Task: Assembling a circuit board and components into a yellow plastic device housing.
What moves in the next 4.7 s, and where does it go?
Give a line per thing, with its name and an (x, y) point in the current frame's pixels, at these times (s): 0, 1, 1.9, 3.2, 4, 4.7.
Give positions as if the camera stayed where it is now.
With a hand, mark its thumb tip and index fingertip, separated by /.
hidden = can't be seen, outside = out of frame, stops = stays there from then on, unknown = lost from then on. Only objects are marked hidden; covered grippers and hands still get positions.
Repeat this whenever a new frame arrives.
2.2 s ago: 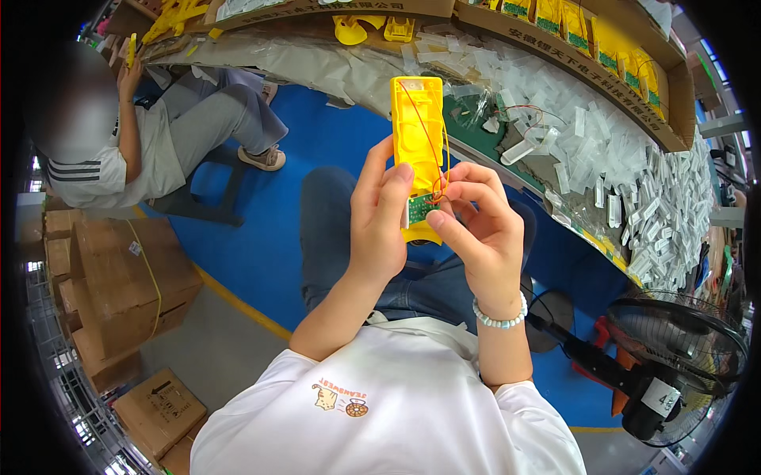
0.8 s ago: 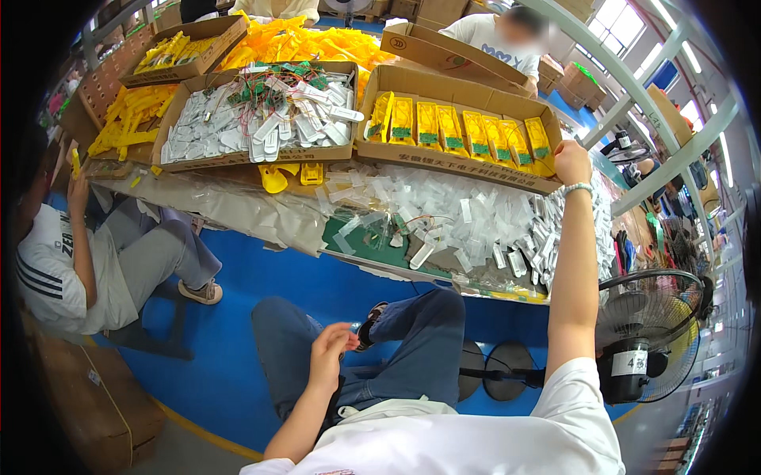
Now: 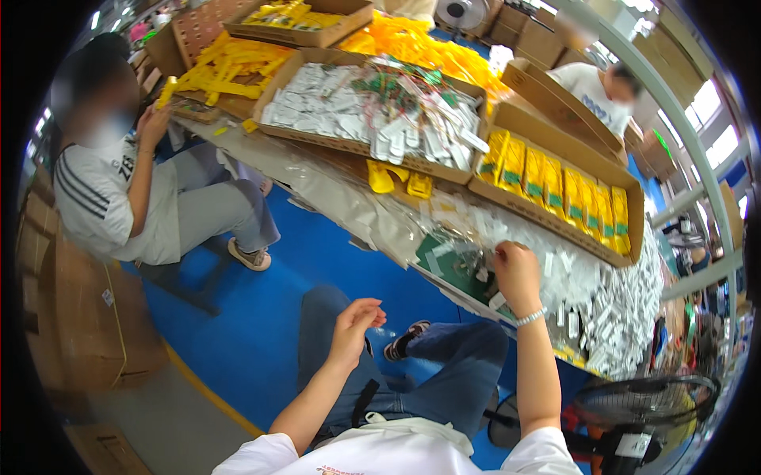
yellow plastic housing shell: hidden hidden hidden (474, 23) (444, 208) (473, 293)
green circuit board with wires: (489, 256) (571, 251) (473, 252) hidden hidden (528, 327)
white oval plastic cover: hidden (283, 96) (440, 237) (517, 255) (512, 282) (483, 323)
left hand: (374, 309)/(380, 302) (283, 103)/(287, 91) (421, 235)/(427, 227) (479, 33)/(480, 17) (446, 128)/(477, 126) (493, 240)/(497, 199)
right hand: (498, 256)/(499, 254) (586, 245)/(580, 238) (438, 245)/(440, 231) (525, 256)/(523, 255) (531, 277)/(527, 257) (496, 318)/(497, 296)

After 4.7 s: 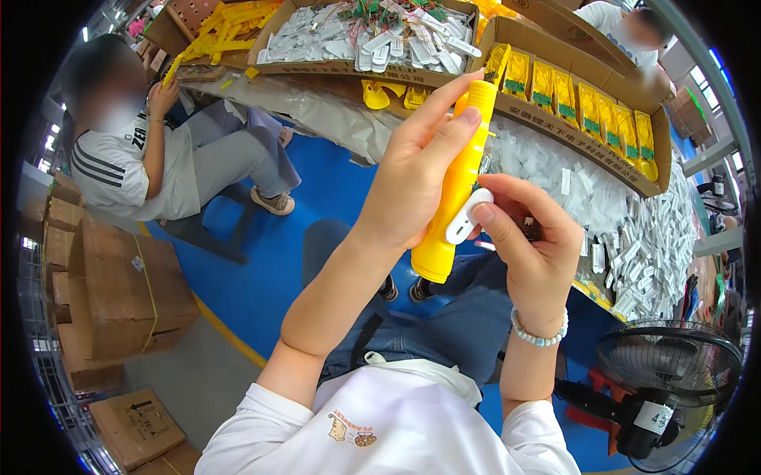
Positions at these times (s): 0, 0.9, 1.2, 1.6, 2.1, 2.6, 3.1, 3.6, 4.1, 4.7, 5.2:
yellow plastic housing shell: (457, 180) (463, 190) (469, 194) (476, 196) (462, 202) (451, 194) (429, 201) (413, 192) (403, 192) (401, 199) (411, 199)
green circuit board with wires: (529, 229) (535, 235) (530, 231) (527, 237) (495, 223) (481, 227) (466, 231) (464, 242) (461, 234) (454, 233) (418, 235)
white oval plastic cover: (468, 216) (479, 225) (477, 223) (477, 228) (452, 211) (440, 218) (412, 220) (402, 234) (401, 237) (388, 230) (395, 224)
left hand: (465, 112)/(476, 80) (478, 124)/(492, 105) (482, 131)/(491, 105) (494, 139)/(496, 108) (483, 200)/(470, 166) (484, 234)/(457, 164) (451, 228)/(440, 181) (447, 234)/(427, 189) (445, 228)/(423, 185) (375, 178)/(419, 169) (376, 178)/(427, 177)
right hand: (484, 210)/(484, 184) (491, 221)/(499, 202) (486, 218)/(496, 202) (484, 230)/(491, 212) (469, 216)/(477, 189) (467, 243)/(479, 168) (487, 242)/(484, 223) (481, 251)/(474, 247) (478, 244)/(476, 233) (476, 233)/(472, 226) (435, 235)/(435, 233)

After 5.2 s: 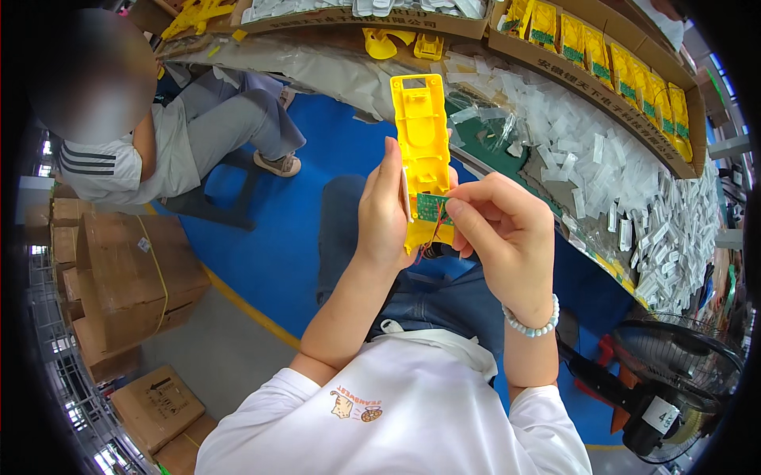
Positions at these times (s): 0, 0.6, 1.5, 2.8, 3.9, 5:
yellow plastic housing shell: (424, 164) (434, 170) (451, 174) (477, 177) (484, 181) (476, 182)
green circuit board with wires: (434, 208) (435, 215) (452, 224) (474, 234) stops
white oval plastic cover: (405, 195) (413, 201) (429, 212) (457, 229) (457, 233) (454, 225)
left hand: (382, 140)/(444, 138) (394, 148)/(452, 150) (408, 156)/(456, 143) (438, 165)/(476, 180) (438, 163)/(484, 161) (434, 160)/(487, 147)
right hand: (455, 209)/(455, 207) (457, 210)/(457, 207) (476, 219)/(476, 208) (496, 230)/(500, 223) (499, 240)/(503, 226) (500, 229)/(505, 211)

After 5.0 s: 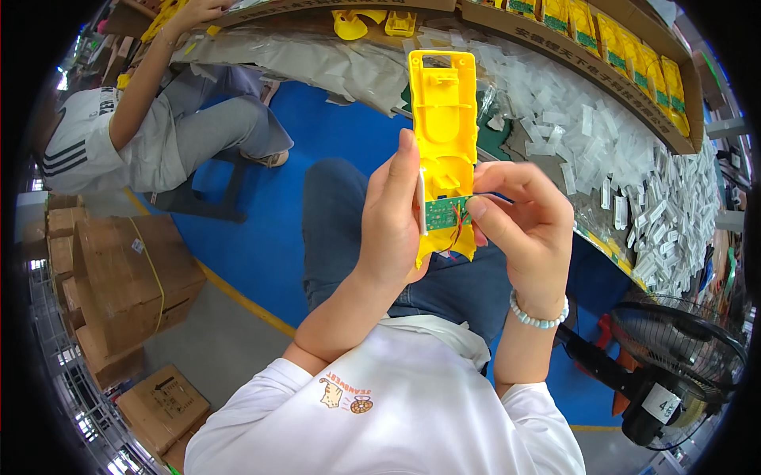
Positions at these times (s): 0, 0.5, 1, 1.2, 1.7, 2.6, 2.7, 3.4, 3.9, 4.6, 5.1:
yellow plastic housing shell: (445, 154) (445, 155) (443, 165) (448, 169) (445, 173) (437, 171) (437, 171) (444, 181) (440, 182) (451, 184) (459, 187)
green circuit board with wires: (446, 214) (446, 217) (444, 222) (448, 228) (446, 232) (437, 225) (436, 226) (438, 236) (435, 242) (446, 245) (448, 242)
white oval plastic cover: (422, 203) (423, 210) (421, 210) (429, 219) (429, 223) (415, 211) (412, 212) (416, 223) (411, 226) (422, 230) (427, 227)
left hand: (394, 134)/(456, 117) (393, 141)/(451, 128) (396, 148)/(452, 137) (406, 155)/(455, 146) (408, 165)/(452, 161) (392, 149)/(448, 140) (392, 150)/(449, 141) (400, 158)/(455, 151) (390, 158)/(447, 147) (399, 161)/(462, 160) (412, 166)/(464, 155)
right hand: (473, 205)/(479, 185) (474, 208)/(478, 199) (468, 213)/(470, 205) (468, 220)/(471, 212) (464, 220)/(467, 212) (467, 218)/(469, 222) (465, 220)/(469, 224) (466, 230)/(474, 243) (466, 238)/(468, 245) (476, 242)/(474, 238) (479, 243)/(483, 243)

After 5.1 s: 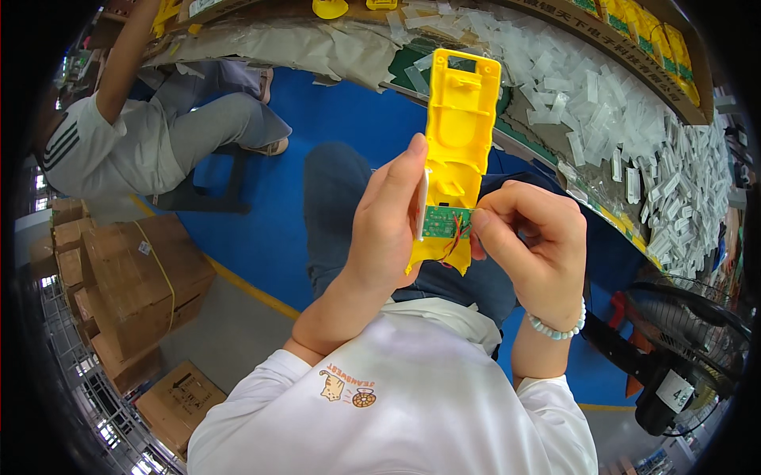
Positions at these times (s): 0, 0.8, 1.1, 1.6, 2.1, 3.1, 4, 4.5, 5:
yellow plastic housing shell: (455, 160) (455, 161) (445, 158) (446, 153) (442, 144) (436, 157) (445, 153) (452, 158) (431, 131)
green circuit board with wires: (446, 222) (447, 226) (442, 223) (445, 223) (440, 215) (435, 226) (440, 214) (432, 225) (429, 198)
white oval plastic cover: (422, 207) (425, 214) (419, 211) (420, 210) (418, 206) (414, 219) (418, 202) (415, 213) (401, 185)
left hand: (399, 140)/(459, 125) (407, 145)/(466, 136) (396, 143)/(457, 131) (391, 139)/(456, 128) (394, 135)/(452, 134) (396, 143)/(445, 131) (394, 140)/(448, 141) (404, 146)/(456, 143) (376, 116)/(453, 127)
right hand: (481, 222)/(486, 222) (479, 222)/(484, 227) (472, 218)/(474, 224) (476, 216)/(469, 214) (471, 209)/(470, 214) (464, 220)/(464, 226) (450, 209)/(459, 129) (436, 219)/(436, 154) (459, 260)/(451, 156)

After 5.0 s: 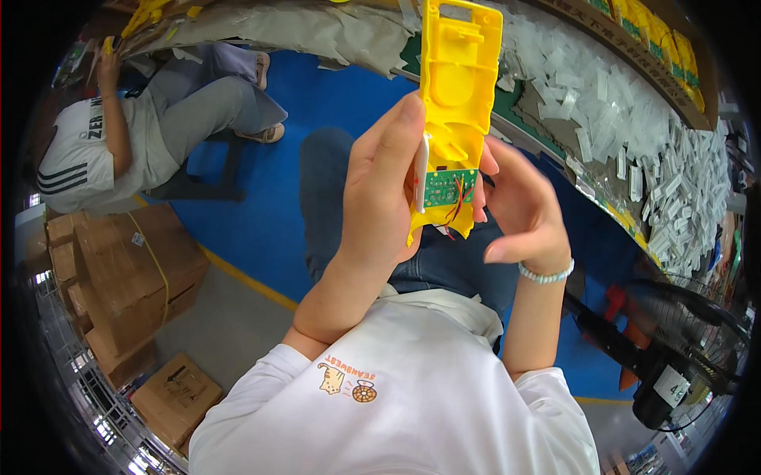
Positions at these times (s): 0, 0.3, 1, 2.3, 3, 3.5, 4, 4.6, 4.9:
yellow plastic housing shell: (454, 119) (427, 82) (470, 154) (496, 188) (429, 130) (429, 113) (442, 118) (432, 95) (443, 86)
green circuit board with wires: (449, 188) (439, 138) hidden (459, 252) (433, 177) (433, 167) (445, 172) (439, 140) (451, 137)
white oval plastic cover: (421, 173) (410, 131) (451, 213) (440, 251) (407, 166) (411, 159) (424, 165) (411, 132) (422, 129)
left hand: (399, 100)/(475, 116) (373, 65)/(447, 73) (451, 161)/(471, 145) (449, 195)/(467, 193) (388, 107)/(435, 106) (392, 104)/(426, 99) (412, 113)/(438, 105) (391, 77)/(438, 79) (390, 68)/(456, 69)
right hand: (473, 252)/(468, 146) (453, 215)/(453, 198) (533, 142)/(545, 117) (521, 205)/(505, 150) (464, 200)/(472, 166) (447, 197)/(450, 161) (451, 186)/(462, 159) (455, 201)/(460, 179) (497, 203)/(493, 186)

